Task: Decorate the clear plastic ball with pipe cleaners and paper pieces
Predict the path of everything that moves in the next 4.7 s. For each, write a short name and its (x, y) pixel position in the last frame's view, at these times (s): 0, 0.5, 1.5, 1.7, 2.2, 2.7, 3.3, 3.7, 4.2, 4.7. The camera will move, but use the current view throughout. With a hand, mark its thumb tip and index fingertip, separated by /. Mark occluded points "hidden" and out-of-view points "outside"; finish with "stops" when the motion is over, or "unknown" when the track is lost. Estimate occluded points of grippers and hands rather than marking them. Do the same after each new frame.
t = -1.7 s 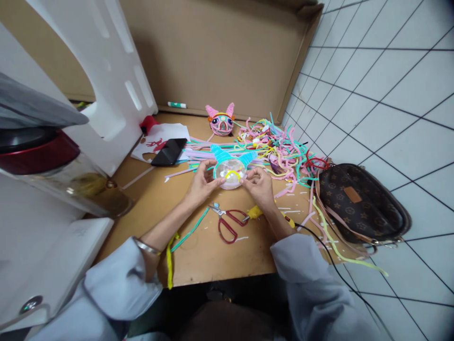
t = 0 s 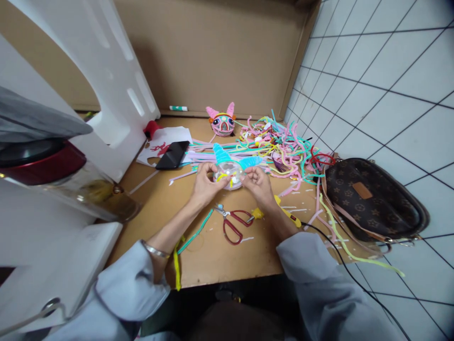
right hand: (238, 176)/(246, 172) (234, 180)/(245, 173) (246, 174)/(246, 168) (243, 177)/(246, 169) (245, 176)/(248, 170) (247, 176)/(246, 170) (244, 177)/(245, 174) (241, 174)/(243, 174) (239, 173)/(241, 173) (238, 172)/(242, 175)

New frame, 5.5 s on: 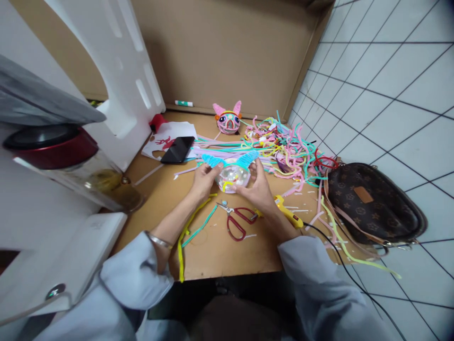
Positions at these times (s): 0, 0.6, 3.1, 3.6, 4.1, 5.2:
left hand: (225, 164)/(220, 170) (235, 179)/(228, 164) (239, 170)/(227, 164) (238, 166)/(231, 160) (241, 181)/(231, 163) (234, 182)/(237, 157)
right hand: (228, 186)/(249, 156) (234, 181)/(248, 158) (249, 182)/(252, 181) (248, 178)/(255, 170) (248, 177)/(252, 169) (251, 178)/(256, 172)

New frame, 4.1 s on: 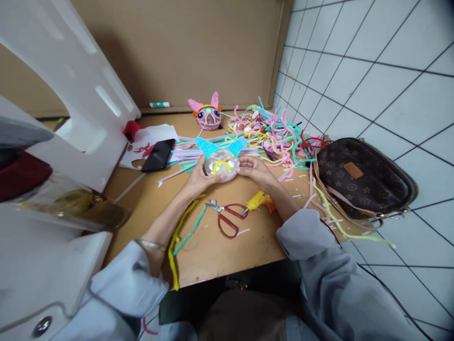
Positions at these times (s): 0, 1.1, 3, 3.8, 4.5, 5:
yellow hot glue gun: (260, 200) (260, 200) (260, 200) (278, 188) (282, 185) (282, 185)
left hand: (227, 176)/(214, 159) (218, 179)/(219, 152) (216, 172)/(213, 151) (218, 175)/(215, 153) stops
right hand: (233, 172)/(237, 162) (237, 172)/(242, 165) (266, 189)/(264, 177) (289, 197)/(282, 186) (254, 156)/(254, 152) (235, 175)/(246, 160)

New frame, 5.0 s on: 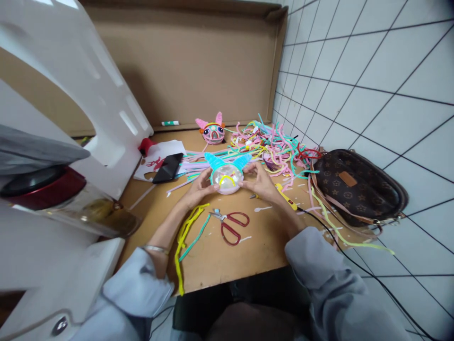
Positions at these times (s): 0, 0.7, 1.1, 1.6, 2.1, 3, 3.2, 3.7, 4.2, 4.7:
clear plastic ball with blue ears: (227, 178) (228, 178) (228, 180) (228, 179) (228, 178) (228, 179) (222, 172) stops
left hand: (222, 186)/(219, 166) (225, 189)/(221, 166) (226, 191)/(221, 167) (227, 189)/(221, 168) (229, 190)/(221, 168) (226, 185)/(221, 165) (221, 177)/(216, 159) (219, 177)/(213, 156) (197, 165)/(201, 163) (147, 168)/(163, 179)
right hand: (237, 185)/(247, 171) (234, 185)/(244, 174) (233, 180)/(245, 174) (235, 183)/(244, 174) (235, 184)/(243, 175) (234, 179)/(241, 172) (230, 174)/(235, 167) (230, 172)/(235, 165) (242, 168)/(244, 172) (248, 169)/(249, 176)

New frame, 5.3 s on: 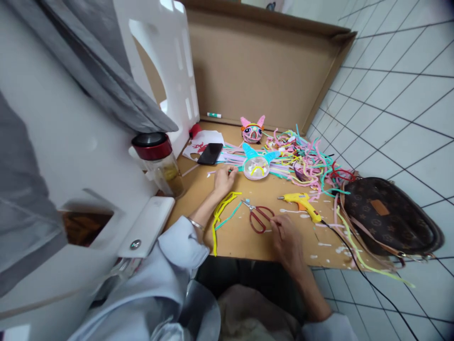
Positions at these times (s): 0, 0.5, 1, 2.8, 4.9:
white paper sheets with red print: (202, 144) (202, 144) (202, 144) (205, 136) (203, 133)
left hand: (237, 170)/(238, 173) (210, 160)/(206, 151) (203, 147)/(199, 144) (212, 147)/(209, 139) (188, 149)/(190, 148)
right hand: (273, 220)/(270, 225) (278, 239)/(274, 243) (290, 241)/(288, 246) (313, 239)/(313, 256) (191, 145)/(190, 144)

